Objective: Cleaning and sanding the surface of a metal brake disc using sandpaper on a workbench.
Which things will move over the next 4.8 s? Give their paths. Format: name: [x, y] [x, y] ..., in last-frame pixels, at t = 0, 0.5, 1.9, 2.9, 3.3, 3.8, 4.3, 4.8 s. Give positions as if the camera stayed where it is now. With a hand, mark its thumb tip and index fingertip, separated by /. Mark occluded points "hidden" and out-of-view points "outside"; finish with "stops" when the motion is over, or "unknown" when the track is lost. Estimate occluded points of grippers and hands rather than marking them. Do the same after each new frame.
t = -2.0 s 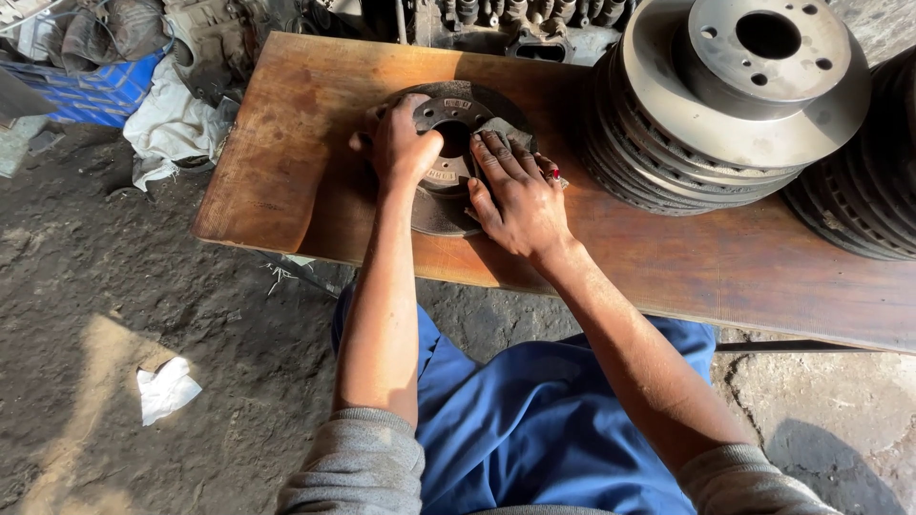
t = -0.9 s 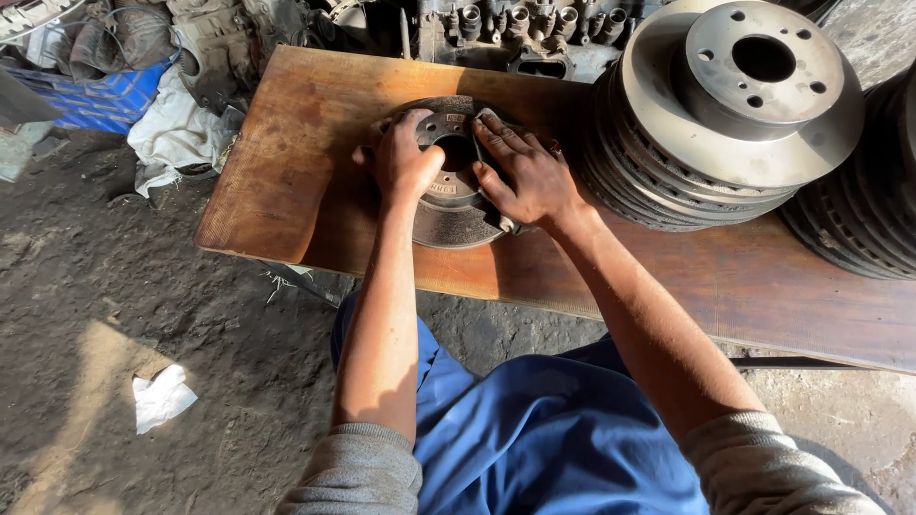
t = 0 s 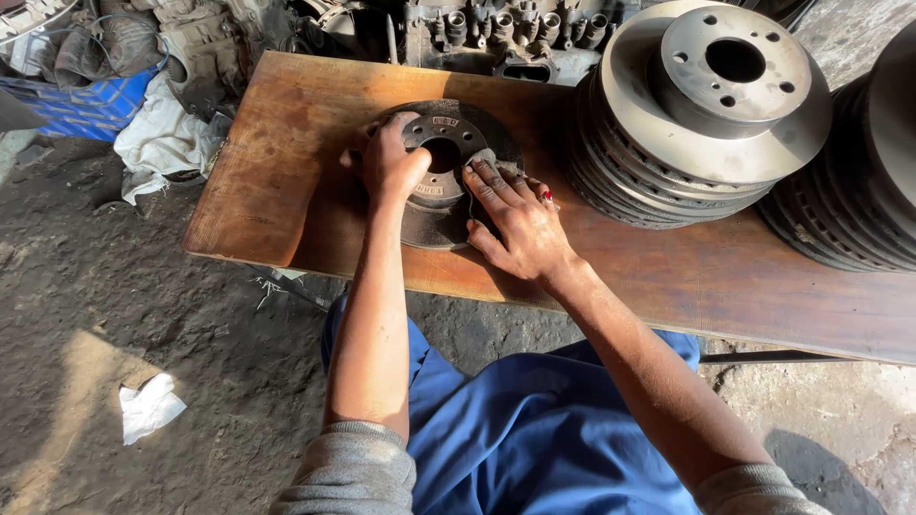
worn grey sandpaper sheet: [504, 189] [501, 197] [520, 205] [494, 158] [494, 161] [503, 171] [498, 158] [497, 161]
left hand: [416, 158]/[419, 126] [418, 158]/[419, 124] [428, 152]/[408, 116] [428, 116]/[446, 101] [435, 113]/[445, 100] [427, 90]/[441, 102] [379, 66]/[421, 78] [380, 70]/[429, 86]
right hand: [472, 226]/[466, 169] [483, 211]/[470, 168] [536, 187]/[531, 146] [449, 148]/[453, 107] [451, 166]/[454, 120] [470, 198]/[466, 155] [466, 157]/[461, 116] [465, 157]/[461, 115]

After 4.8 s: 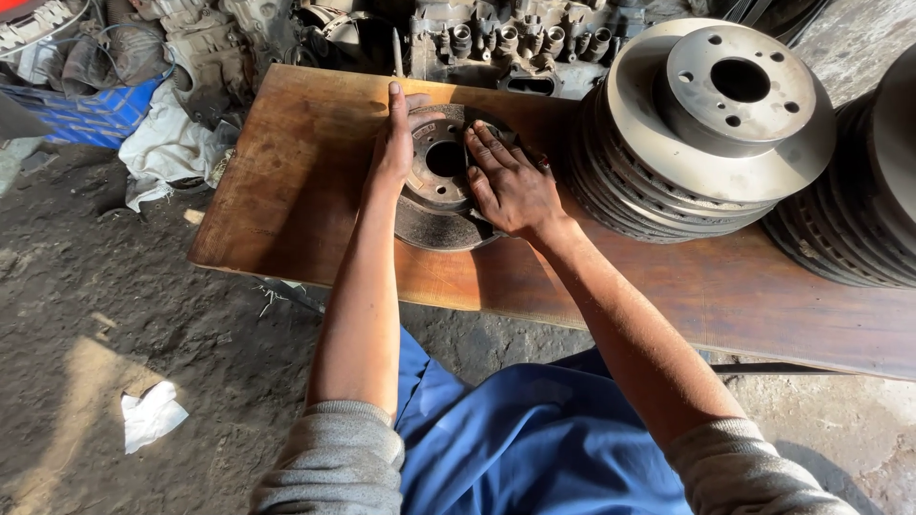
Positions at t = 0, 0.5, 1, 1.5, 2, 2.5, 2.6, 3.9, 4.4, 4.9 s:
worn grey sandpaper sheet: [504, 175] [506, 199] [510, 191] [508, 180] [522, 214] [514, 226] [505, 228] [508, 171] stops
left hand: [389, 86]/[436, 100] [394, 86]/[438, 105] [397, 88]/[437, 106] [397, 89]/[436, 107] [428, 93]/[452, 114] [460, 141]/[430, 92] [460, 140]/[423, 93] [453, 132]/[436, 125] stops
right hand: [472, 172]/[468, 129] [484, 221]/[481, 174] [475, 188]/[484, 145] [473, 166]/[481, 125] [505, 210]/[500, 175] [499, 193]/[507, 183] [490, 190]/[495, 180] [466, 208]/[472, 170] [458, 167]/[463, 138] [460, 198]/[464, 159]

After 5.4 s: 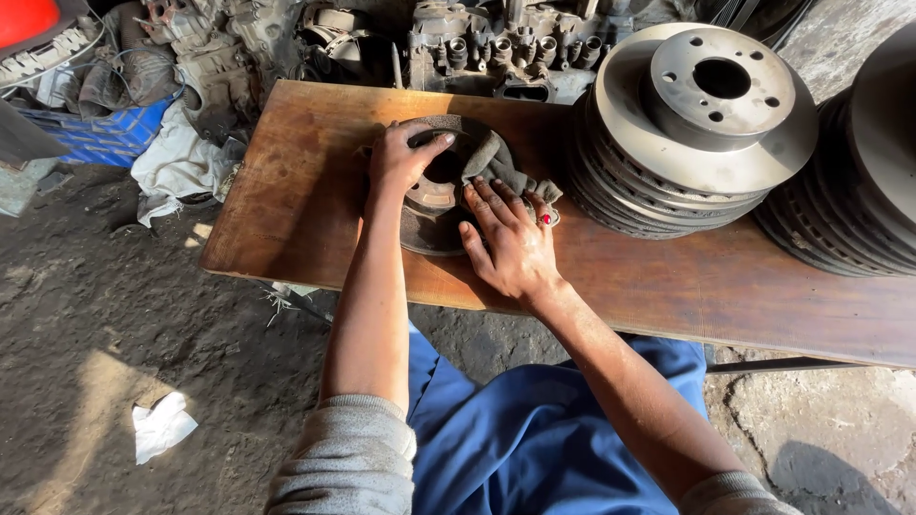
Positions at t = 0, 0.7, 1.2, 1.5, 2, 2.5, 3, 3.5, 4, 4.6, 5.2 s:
worn grey sandpaper sheet: [508, 177] [505, 172] [503, 176] [514, 193] [512, 177] [516, 182] [511, 208] [503, 193] [506, 196] [503, 161] [541, 208]
left hand: [451, 140]/[434, 135] [451, 140]/[434, 135] [452, 142]/[435, 137] [451, 141]/[432, 134] [452, 139]/[432, 131] [451, 139]/[433, 131] [452, 138]/[434, 133] [450, 145]/[436, 138] [438, 147]/[427, 122] [434, 146]/[404, 136] [443, 143]/[415, 128]
right hand: [464, 228]/[466, 187] [450, 170]/[457, 137] [462, 206]/[467, 163] [474, 234]/[481, 190] [466, 202]/[478, 163] [468, 200]/[467, 165] [505, 194]/[509, 169] [463, 206]/[470, 168] [471, 172]/[466, 153] [460, 128]/[454, 121] [477, 171]/[477, 166]

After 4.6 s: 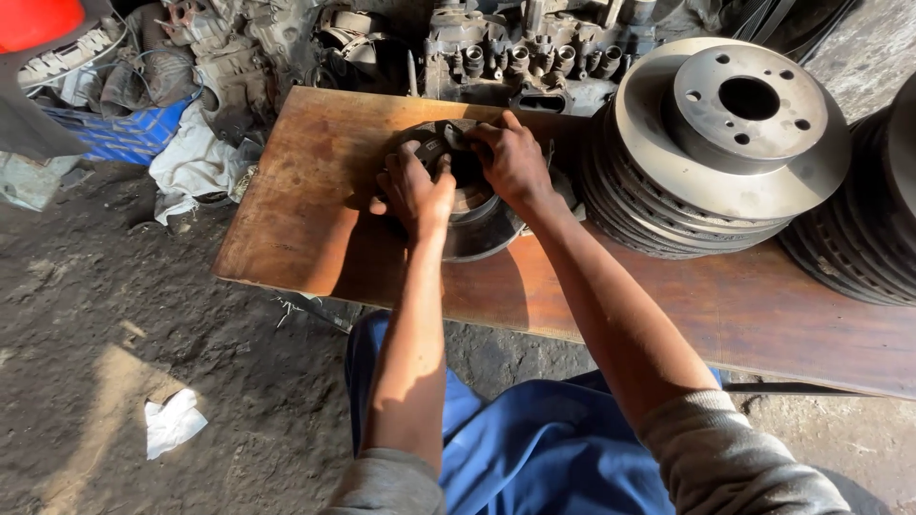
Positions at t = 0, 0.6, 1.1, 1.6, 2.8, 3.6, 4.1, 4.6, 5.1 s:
worn grey sandpaper sheet: [515, 175] [553, 226] [554, 236] [530, 206] [550, 231] [556, 249] [539, 233] [555, 235] [556, 238]
right hand: [473, 141]/[466, 134] [488, 186]/[488, 182] [486, 187]/[496, 184] [492, 148]/[494, 138] [486, 181]/[489, 165] [479, 222]/[477, 195] [484, 165]/[483, 150] [478, 182]/[474, 179] [474, 183]/[471, 181]

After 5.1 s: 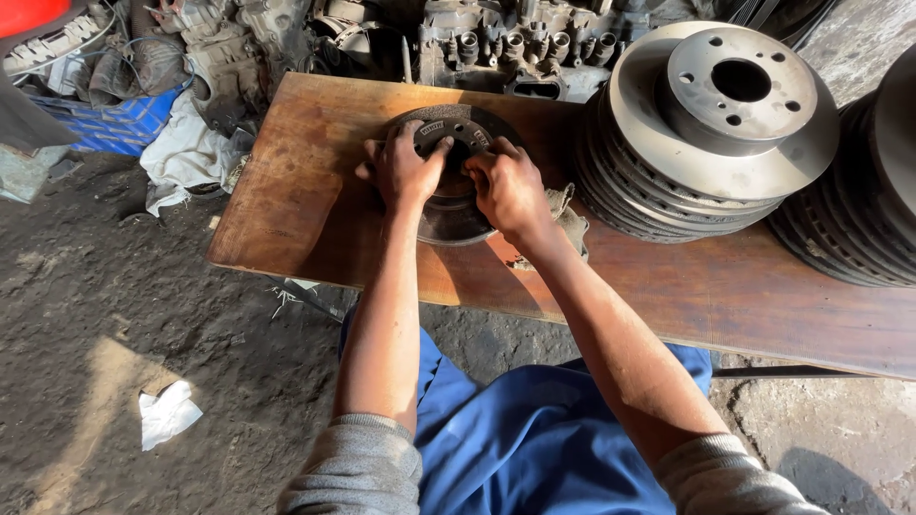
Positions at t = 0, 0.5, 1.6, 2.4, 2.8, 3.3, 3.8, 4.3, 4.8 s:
worn grey sandpaper sheet: [552, 222] [549, 220] [559, 197] [561, 212] [560, 204] [552, 190] [563, 204] [558, 199] [549, 180]
left hand: [448, 141]/[422, 126] [443, 144]/[423, 126] [443, 150]/[402, 160] [449, 144]/[429, 129] stops
right hand: [471, 167]/[468, 165] [472, 160]/[471, 156] [492, 147]/[489, 139] [483, 188]/[476, 181] [481, 155]/[477, 151] [474, 135]/[472, 130] [483, 168]/[482, 162] [479, 161]/[477, 156] [471, 132]/[468, 127]

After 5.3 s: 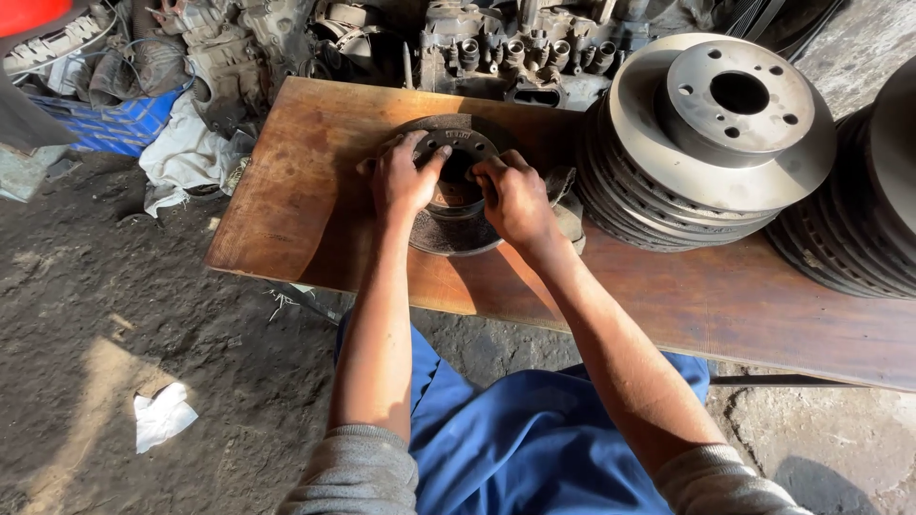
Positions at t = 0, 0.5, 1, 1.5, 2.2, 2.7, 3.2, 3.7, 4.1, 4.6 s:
worn grey sandpaper sheet: [558, 212] [531, 207] [537, 206] [529, 212] [536, 218] [556, 227] [563, 228] [565, 231] [563, 226] [564, 242]
left hand: [445, 146]/[426, 133] [445, 148]/[425, 137] [445, 147]/[427, 136] [445, 148]/[427, 135] [449, 140]/[429, 133] [410, 118]/[429, 136] [422, 128]/[426, 151] [428, 130]/[428, 138] [432, 134]/[428, 133] [450, 133]/[438, 126]
right hand: [478, 177]/[476, 169] [524, 177]/[524, 167] [498, 139]/[493, 133] [510, 167]/[490, 158] [532, 196]/[536, 180] [479, 196]/[480, 187] [489, 170]/[494, 164] [502, 195]/[506, 192] [508, 181]/[507, 167] [501, 205]/[504, 189]

